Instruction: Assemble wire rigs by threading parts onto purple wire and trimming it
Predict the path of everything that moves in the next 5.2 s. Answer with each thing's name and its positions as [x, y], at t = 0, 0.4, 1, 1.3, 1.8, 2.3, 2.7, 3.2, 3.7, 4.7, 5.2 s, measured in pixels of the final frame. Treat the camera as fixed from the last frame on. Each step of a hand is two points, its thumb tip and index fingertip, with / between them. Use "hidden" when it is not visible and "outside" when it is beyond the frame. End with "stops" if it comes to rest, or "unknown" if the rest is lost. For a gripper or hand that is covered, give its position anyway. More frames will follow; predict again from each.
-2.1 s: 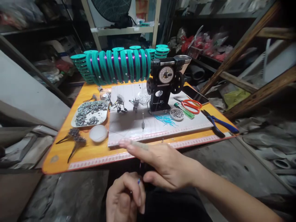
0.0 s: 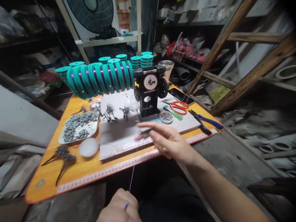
red-handled scissors: [177, 107] [177, 106] [164, 189] [157, 200] [155, 201] [155, 199] [165, 195] [179, 110] stops
purple wire rig with blue sleeve: [130, 187] [131, 184] [133, 181] [131, 179] [133, 179] [134, 178] [134, 176] [142, 171] hidden hidden hidden
purple wire rig: hidden hidden hidden hidden hidden hidden hidden hidden [127, 112] [127, 115] [135, 160]
right hand: [155, 125]/[142, 125] [179, 107]/[178, 103] [165, 193]/[150, 175] [158, 201]/[145, 183] [158, 197]/[144, 183] [158, 196]/[144, 182] [163, 192]/[150, 178] [184, 109]/[179, 109] [128, 114]/[123, 107] [128, 115]/[130, 120] [130, 183]/[131, 190]

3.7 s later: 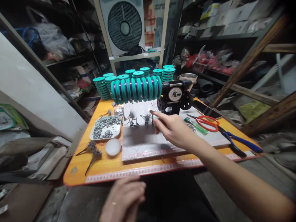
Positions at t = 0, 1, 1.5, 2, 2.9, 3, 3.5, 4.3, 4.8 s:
purple wire rig: [152, 120] [153, 122] [158, 168] [159, 180] [166, 180] [174, 185] [179, 193] [176, 202] [182, 196]
thin blue sleeve tube: hidden hidden hidden hidden hidden [184, 184] [182, 193] [178, 201] [188, 190]
left hand: [140, 197]/[146, 195] [159, 139]/[150, 122] unknown
right hand: [154, 121]/[149, 114] [155, 122]/[156, 127] [154, 188]/[153, 197] outside [186, 165]/[186, 166] [183, 185]/[187, 186] [182, 194]/[182, 192] [181, 200]/[181, 199] [186, 190]/[186, 193]

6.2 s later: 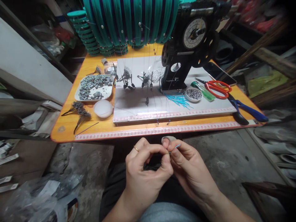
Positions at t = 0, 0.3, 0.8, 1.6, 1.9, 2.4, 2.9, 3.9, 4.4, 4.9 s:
purple wire rig: [168, 153] [169, 150] [165, 153] [165, 151] [165, 150] [162, 152] [160, 151] [163, 155] [166, 157] [157, 135]
thin blue sleeve tube: [175, 148] [170, 150] [168, 151] [169, 151] [168, 150] [166, 152] [164, 150] [167, 154] [170, 157] [150, 135]
left hand: [164, 154]/[168, 156] [161, 155]/[170, 149] [160, 154]/[164, 157] [161, 152]/[165, 151] [160, 151]/[164, 151] [157, 152]/[162, 152] [156, 152]/[159, 151] [158, 156]/[162, 155] [161, 158]/[165, 158] [142, 141]/[148, 138]
right hand: [171, 150]/[170, 150] [170, 147]/[170, 149] [168, 149]/[169, 149] [206, 92]/[203, 91] [197, 92]/[195, 94] [201, 90]/[198, 91] [187, 138]/[181, 137] [172, 157]/[180, 143] [175, 160]/[176, 153] [178, 136]/[176, 137]

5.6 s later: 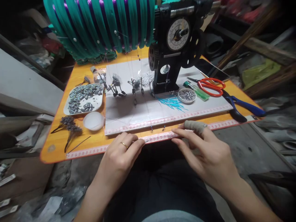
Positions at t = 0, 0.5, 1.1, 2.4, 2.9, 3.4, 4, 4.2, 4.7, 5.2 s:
purple wire rig: [155, 139] [155, 138] [163, 137] [155, 138] [154, 143] [141, 154] [140, 157] [138, 156] [138, 154] [136, 157]
thin blue sleeve tube: [148, 141] [150, 139] [156, 138] [146, 141] [147, 144] [140, 154] [140, 157] [138, 156] [138, 157] [140, 155]
left hand: [140, 145]/[144, 142] [141, 145]/[146, 141] [146, 144]/[153, 140] [137, 146]/[142, 142] [137, 148]/[143, 146] [135, 155]/[137, 149] [138, 158]/[140, 156] [136, 162]/[140, 155] [137, 162]/[140, 159] [137, 162]/[141, 160]
right hand: [177, 139]/[173, 131] [173, 150]/[168, 134] [181, 147]/[177, 132] [179, 149]/[176, 133] [181, 157]/[181, 139] [148, 155]/[146, 154] [145, 159]/[142, 157] [144, 158]/[141, 155] [145, 153]/[139, 149] [142, 156]/[137, 157]

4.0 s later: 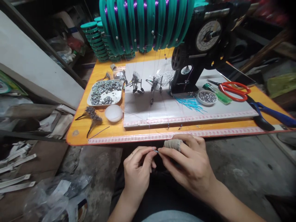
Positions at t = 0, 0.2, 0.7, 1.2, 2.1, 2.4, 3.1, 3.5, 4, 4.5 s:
purple wire rig: [156, 150] [156, 149] [156, 147] [154, 150] [164, 143] [168, 135] [167, 136] [172, 135] stops
thin blue sleeve tube: [156, 151] [156, 149] [156, 150] [158, 148] [161, 146] [159, 137] [161, 137] stops
left hand: [154, 152]/[156, 151] [152, 155]/[157, 149] [153, 155]/[157, 152] [155, 155]/[158, 154] [157, 152]/[160, 152] [155, 140]/[158, 141] [157, 136]/[156, 142] [158, 137]/[157, 140] stops
right hand: [162, 153]/[160, 150] [162, 151]/[159, 149] [163, 147]/[158, 142] [161, 149]/[155, 149] [177, 141]/[170, 138] [194, 134]/[190, 128] [181, 146]/[175, 133] [198, 146]/[193, 133] [199, 145]/[195, 132] [201, 146]/[195, 133]

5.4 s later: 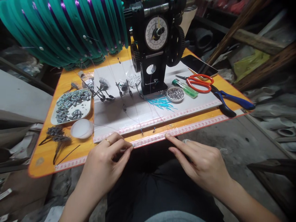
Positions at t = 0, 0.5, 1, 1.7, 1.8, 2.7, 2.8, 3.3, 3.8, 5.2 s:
purple wire rig: [145, 142] [145, 141] [145, 142] [146, 142] [145, 142] [134, 156] [134, 155] [136, 145] [145, 141] [134, 139]
thin blue sleeve tube: [134, 146] [134, 146] [134, 146] [134, 146] [134, 146] [130, 165] [131, 164] [132, 159] [145, 150] [135, 144]
left hand: [129, 147]/[131, 150] [128, 147]/[130, 151] [128, 147]/[131, 149] [129, 147]/[130, 151] [128, 147]/[129, 152] [128, 167]/[127, 176] [130, 167]/[129, 176] [134, 164]/[132, 168] [146, 153]/[145, 158] [131, 150]/[138, 152]
right hand: [174, 149]/[167, 135] [174, 149]/[167, 135] [174, 148]/[167, 135] [174, 149]/[167, 135] [174, 149]/[167, 136] [182, 141]/[174, 134] [177, 138]/[172, 132] [151, 182]/[143, 172] [180, 152]/[170, 148] [134, 125]/[129, 127]

